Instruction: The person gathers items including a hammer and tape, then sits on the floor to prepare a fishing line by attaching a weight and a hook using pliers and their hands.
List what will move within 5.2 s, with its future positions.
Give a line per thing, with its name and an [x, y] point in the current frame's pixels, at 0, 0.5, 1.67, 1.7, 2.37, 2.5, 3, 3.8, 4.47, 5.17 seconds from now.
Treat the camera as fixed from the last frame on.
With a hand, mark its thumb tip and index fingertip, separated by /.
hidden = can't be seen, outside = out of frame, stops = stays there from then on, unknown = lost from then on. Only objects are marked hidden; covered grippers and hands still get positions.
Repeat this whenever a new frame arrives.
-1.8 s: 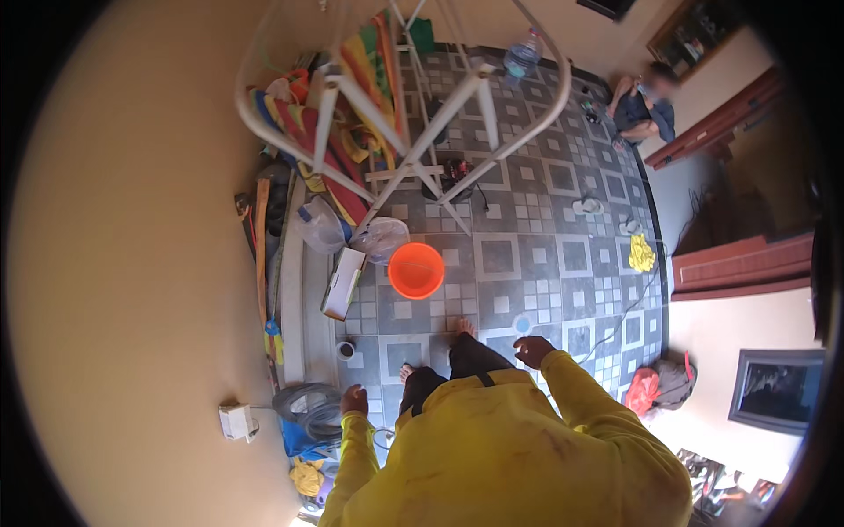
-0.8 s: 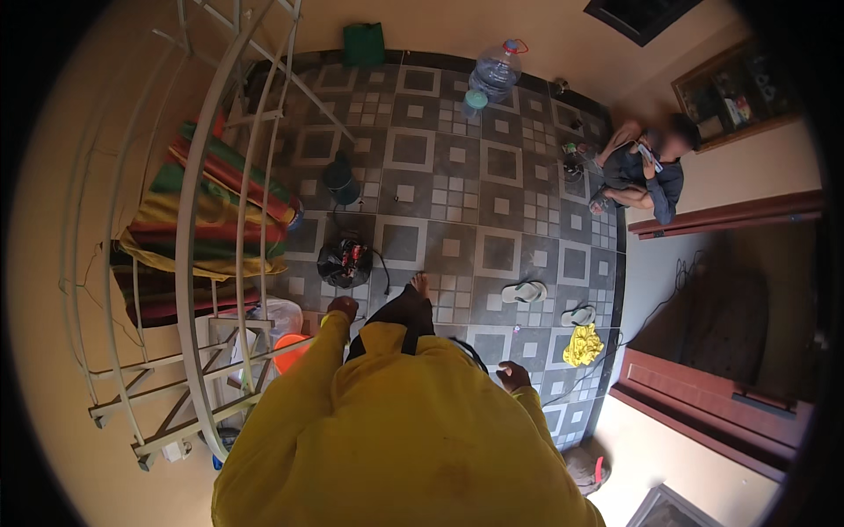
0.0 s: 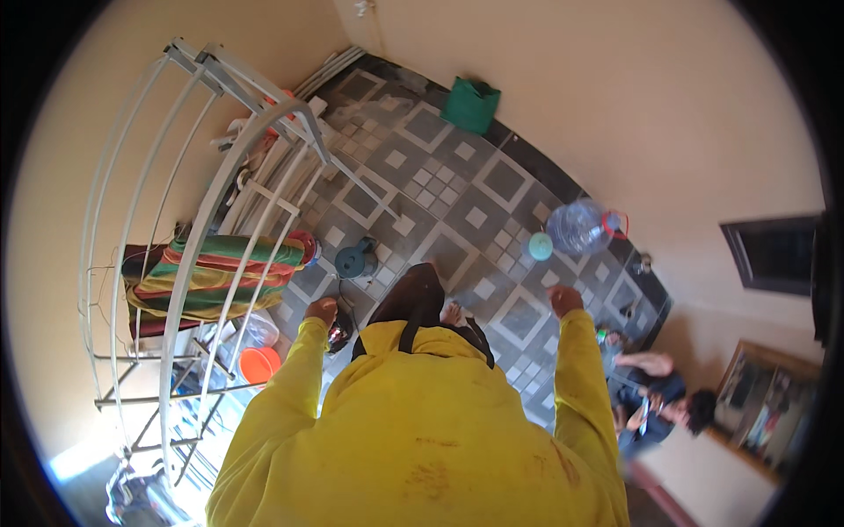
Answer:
white tape roll: hidden hidden [212, 117] [212, 117] [222, 144] [224, 146] [211, 142] [263, 97] hidden hidden
orange bucket with wire handle: [277, 103] [277, 103] [277, 103] [277, 103] [277, 103] [277, 103] [277, 103] [263, 92] stops
white tote bag with red print: [237, 134] [237, 134] [237, 134] [237, 134] [237, 134] [237, 134] [237, 134] [237, 134] [247, 124] [224, 117]
turquoise plastic plastering float: hidden hidden [209, 159] [209, 159] [209, 159] [209, 159] [209, 159] [209, 159] [217, 170] [220, 145]
left hand: [332, 303]/[334, 303] [388, 232]/[389, 230] [300, 84]/[299, 90] [296, 87]/[296, 93] [242, 138]/[233, 144] [244, 139]/[235, 146] [221, 142]/[215, 150] [271, 78]/[267, 82] [213, 177]/[210, 176] [226, 134]/[226, 135]
right hand: [552, 296]/[548, 291] [550, 203]/[547, 195] [352, 47]/[351, 50] [344, 48]/[343, 51] [265, 89]/[262, 92] [272, 93]/[269, 95] [286, 75]/[286, 77] [259, 72]/[260, 72] [241, 102]/[236, 106] [228, 108]/[220, 111]

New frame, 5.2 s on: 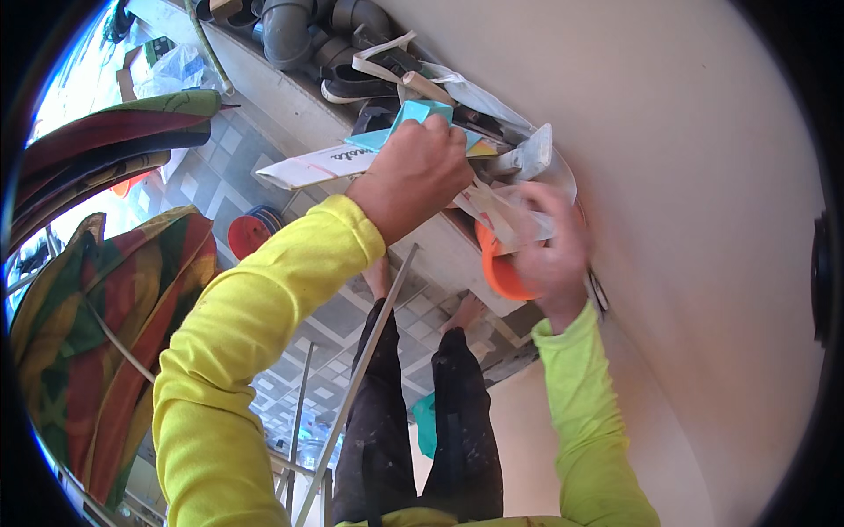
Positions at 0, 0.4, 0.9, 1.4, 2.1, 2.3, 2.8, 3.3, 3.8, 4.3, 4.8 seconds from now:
white tote bag with red print: [498, 178] [516, 156] [468, 120] [469, 131] [466, 187] [465, 196] [474, 208] [454, 192] [463, 170] [470, 191] [466, 164]
turquoise plastic plastering float: [415, 125] [410, 129] [474, 173] [514, 207] [528, 235] [533, 228] [530, 202] stops
hand saw in white and yellow sleeve: [330, 163] [338, 159] [432, 246] [521, 306] [547, 349] [556, 339] [544, 302] stops
claw hammer with green handle: hidden hidden hidden [433, 148] [433, 148] [433, 148] [433, 148] [433, 148] [433, 148] [474, 173] [537, 195]
left hand: [430, 174]/[427, 172] [478, 215]/[479, 206] [418, 107]/[395, 104] [410, 130]/[411, 126] [430, 199]/[437, 174] [435, 182]/[445, 157] [437, 186]/[451, 168] [407, 186]/[414, 159] [416, 167]/[430, 155] [421, 173]/[436, 157] [404, 151]/[412, 126]
right hand: [520, 206]/[527, 176] [443, 163]/[445, 145] [490, 190]/[495, 164] [527, 215]/[522, 200] [548, 243]/[542, 219] [556, 255]/[544, 233] [519, 145]/[504, 111] [499, 124]/[495, 108] [512, 128]/[512, 106] [471, 175]/[467, 151] [557, 210]/[553, 185]

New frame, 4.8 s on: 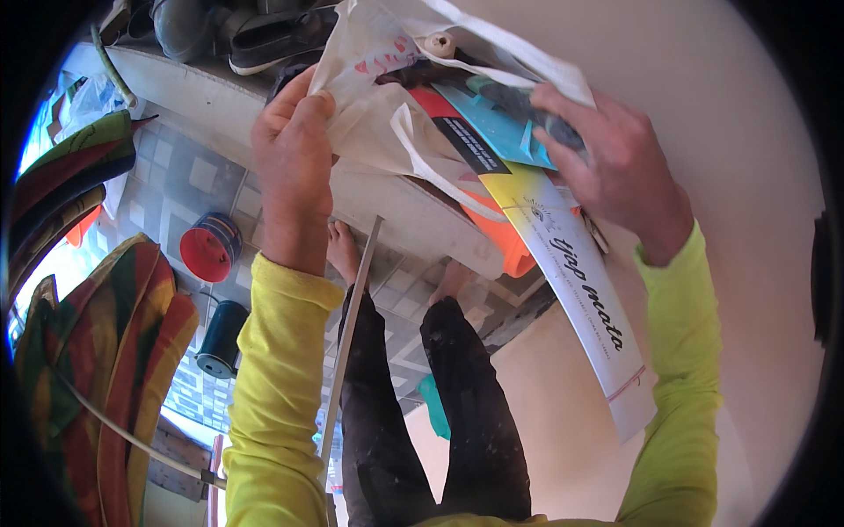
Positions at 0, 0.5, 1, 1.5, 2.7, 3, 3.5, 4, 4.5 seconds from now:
white tote bag with red print: [415, 99] [422, 87] [427, 102] [468, 122] [424, 100] [424, 100] [424, 100] [408, 79] [411, 93]
claw hammer with green handle: [527, 108] [543, 124] [679, 214] [707, 358] [604, 382] [539, 425] [335, 273] [346, 141] [297, 111]
left hand: [323, 97]/[332, 66] [346, 105]/[364, 67] [366, 104]/[389, 78] [353, 120]/[360, 90] [482, 341]/[486, 333] [492, 368]/[499, 363] [339, 197]/[341, 209] [368, 106]/[363, 101] [339, 102]/[341, 85]
right hand: [553, 137]/[544, 102] [612, 191]/[593, 161] [761, 435]/[790, 415] [742, 451]/[763, 444] [637, 432]/[643, 431] [574, 478]/[585, 472] [524, 150]/[503, 138] [384, 61]/[380, 54] [418, 80]/[421, 76]

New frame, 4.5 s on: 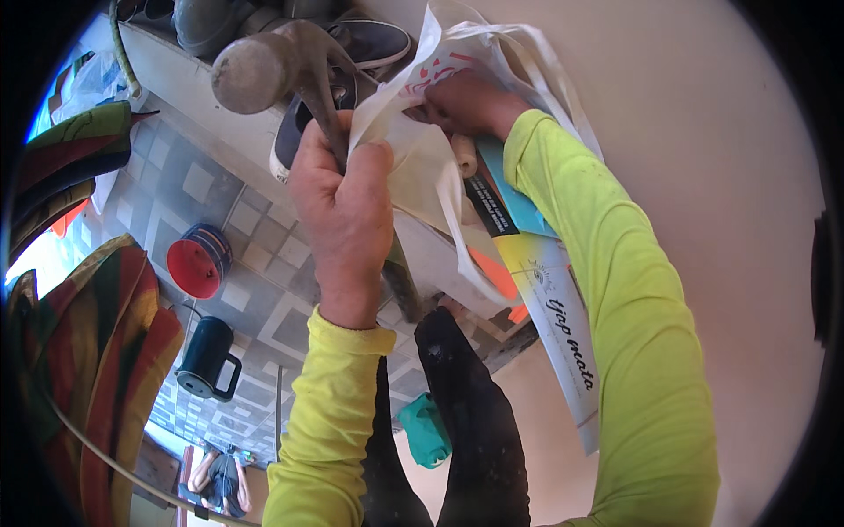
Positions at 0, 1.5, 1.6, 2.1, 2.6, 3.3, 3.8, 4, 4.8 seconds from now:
white tote bag with red print: [435, 132] [450, 172] [439, 184] [443, 183] [437, 190] [487, 134] [461, 125] [456, 123] [428, 146]
claw hammer with green handle: [336, 152] [344, 141] [332, 145] [335, 135] [329, 142] [406, 179] [422, 227] [415, 217] [424, 238]
left hand: [374, 142]/[378, 121] [393, 161]/[396, 136] [388, 170]/[391, 144] [388, 157]/[391, 131] [376, 166]/[374, 123] [465, 265]/[469, 231] [475, 298]/[478, 258] [476, 290]/[468, 235] [464, 296]/[462, 275]
right hand: [437, 114]/[438, 109] [457, 109]/[456, 105] [445, 107]/[446, 106] [433, 96]/[432, 97] unknown

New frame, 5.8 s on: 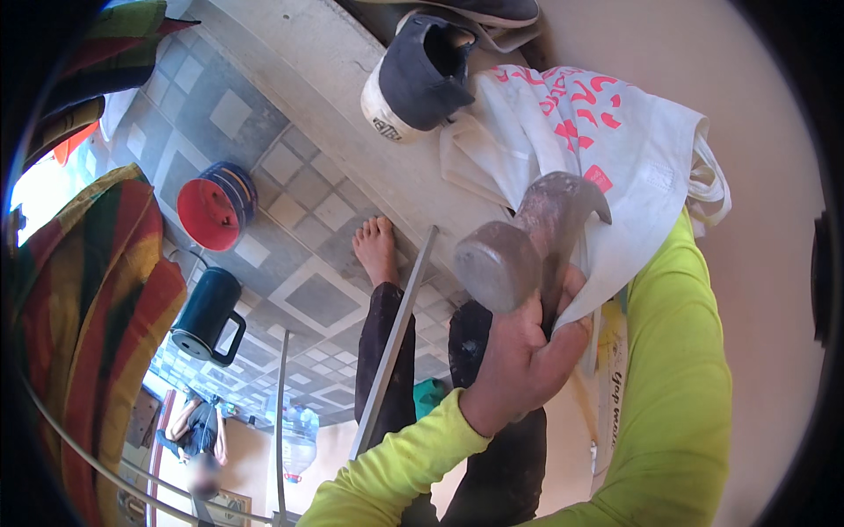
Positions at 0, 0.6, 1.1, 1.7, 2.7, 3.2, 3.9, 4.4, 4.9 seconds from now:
white tape roll: hidden hidden hidden hidden [595, 330] [595, 330] [564, 287] [568, 270] [568, 270]
orange bucket with wire handle: hidden [618, 332] [618, 332] [618, 332] [618, 332] [618, 332] [618, 332] [615, 304] [613, 311]
white tote bag with red print: [587, 158] [601, 170] [621, 183] [699, 274] [557, 174] [535, 133] stops
claw hammer with green handle: [543, 250] [542, 252] [462, 232] [571, 377] [554, 153] [673, 207] stops
blue conical plumb weight: hidden hidden hidden [668, 367] [582, 471] [595, 465] [538, 348] [528, 331] [510, 309]
left hand: [576, 323]/[579, 299] [577, 324]/[580, 303] [540, 267]/[524, 234] [671, 383]/[675, 340] [576, 119]/[563, 109] [599, 468]/[611, 444] [555, 333]/[544, 326] [552, 314]/[524, 310] [527, 284]/[518, 300]

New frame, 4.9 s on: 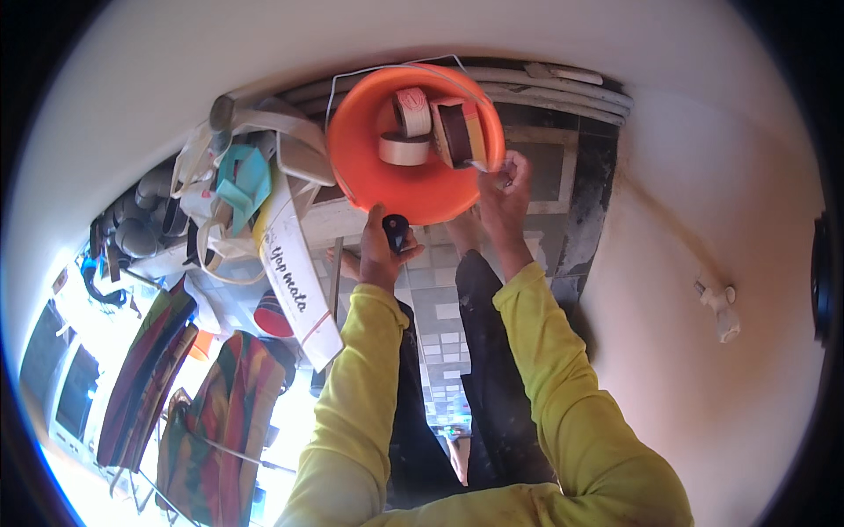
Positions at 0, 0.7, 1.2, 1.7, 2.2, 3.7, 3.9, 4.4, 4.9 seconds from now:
orange bucket with wire handle: [414, 142] [440, 142] [395, 144] [367, 153] stops
blue conical plumb weight: [396, 232] [424, 324] [454, 366] [441, 390] [454, 498] outside outside outside [338, 524]
left hand: [380, 205]/[402, 216] [380, 319]/[439, 301] [449, 372]/[471, 356] [437, 394]/[454, 379] [459, 502]/[460, 472] outside outside outside [342, 524]/[336, 519]
right hand: [478, 166]/[501, 149] [495, 157]/[504, 140] [444, 168]/[445, 162] [461, 176]/[477, 164] [483, 517]/[484, 504] outside outside outside [337, 526]/[336, 525]

